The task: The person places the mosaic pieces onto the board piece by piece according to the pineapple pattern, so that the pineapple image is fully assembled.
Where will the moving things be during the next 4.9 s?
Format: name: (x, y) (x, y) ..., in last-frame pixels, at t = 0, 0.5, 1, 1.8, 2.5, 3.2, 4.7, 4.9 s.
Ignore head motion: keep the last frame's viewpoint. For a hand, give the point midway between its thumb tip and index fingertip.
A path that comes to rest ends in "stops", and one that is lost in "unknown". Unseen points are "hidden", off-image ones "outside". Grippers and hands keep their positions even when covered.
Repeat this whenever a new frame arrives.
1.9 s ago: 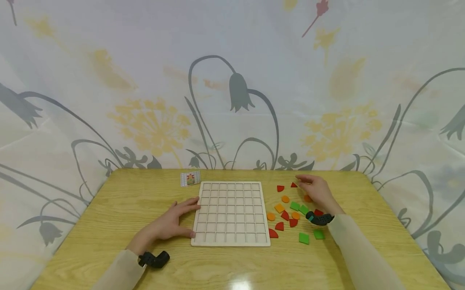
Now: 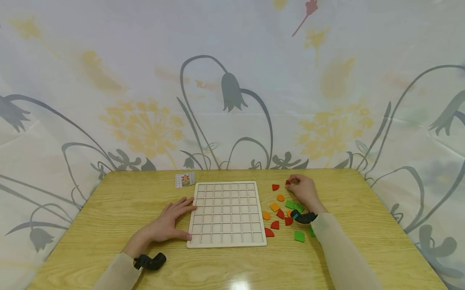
red triangle piece: (288, 183) (284, 183) (272, 181) (232, 188) (226, 192) stops
right hand: (288, 183) (285, 183) (272, 182) (234, 187) (228, 191) (228, 191) (269, 175) (281, 180)

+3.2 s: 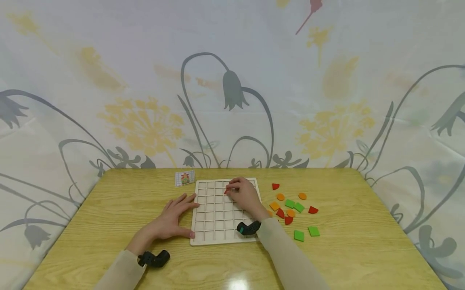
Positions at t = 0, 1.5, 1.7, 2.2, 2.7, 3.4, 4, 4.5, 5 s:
orange square piece: (275, 206) (275, 206) (275, 206) (275, 206) (275, 206) (275, 206) (274, 207) (277, 202) (270, 198)
right hand: (228, 190) (269, 174) (281, 179) (299, 192) (298, 194) (290, 197) (276, 205) (277, 202) (268, 199)

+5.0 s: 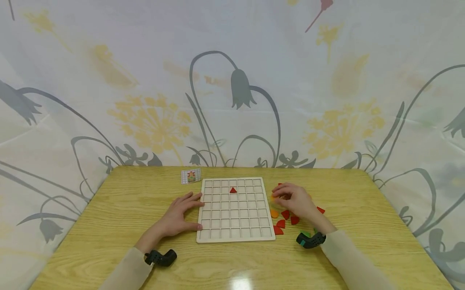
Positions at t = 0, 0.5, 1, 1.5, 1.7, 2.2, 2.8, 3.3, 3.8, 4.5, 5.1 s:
orange square piece: (275, 197) (261, 197) (240, 196) (236, 194) stops
right hand: (274, 199) (262, 198) (242, 197) (238, 195) (238, 196) (237, 199) (237, 198) (237, 198) (247, 189) (279, 181) (281, 184)

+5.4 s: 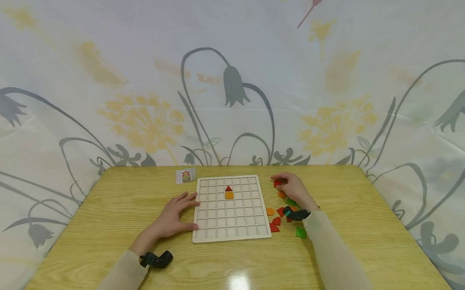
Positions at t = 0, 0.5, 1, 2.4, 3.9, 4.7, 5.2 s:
red quarter-circle piece: (277, 184) (278, 183) (277, 181) (239, 193) stops
right hand: (276, 182) (276, 183) (277, 182) (242, 190) (240, 192) (258, 183) (279, 203)

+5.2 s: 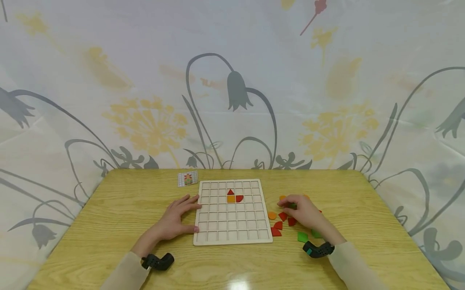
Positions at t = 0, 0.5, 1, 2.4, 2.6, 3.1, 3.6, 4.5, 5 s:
red quarter-circle piece: (283, 216) (283, 216) (278, 205) (232, 195) (226, 195) (223, 198) stops
right hand: (281, 207) (283, 213) (278, 205) (233, 195) (227, 197) (225, 199) (225, 199) (237, 185) (258, 188)

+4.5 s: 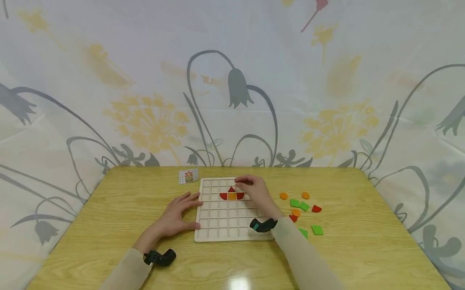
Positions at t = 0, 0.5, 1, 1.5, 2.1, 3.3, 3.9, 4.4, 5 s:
right hand: (238, 183) (259, 186) (278, 209) (280, 221) (278, 223) (279, 217) (273, 212) (273, 212) (271, 206)

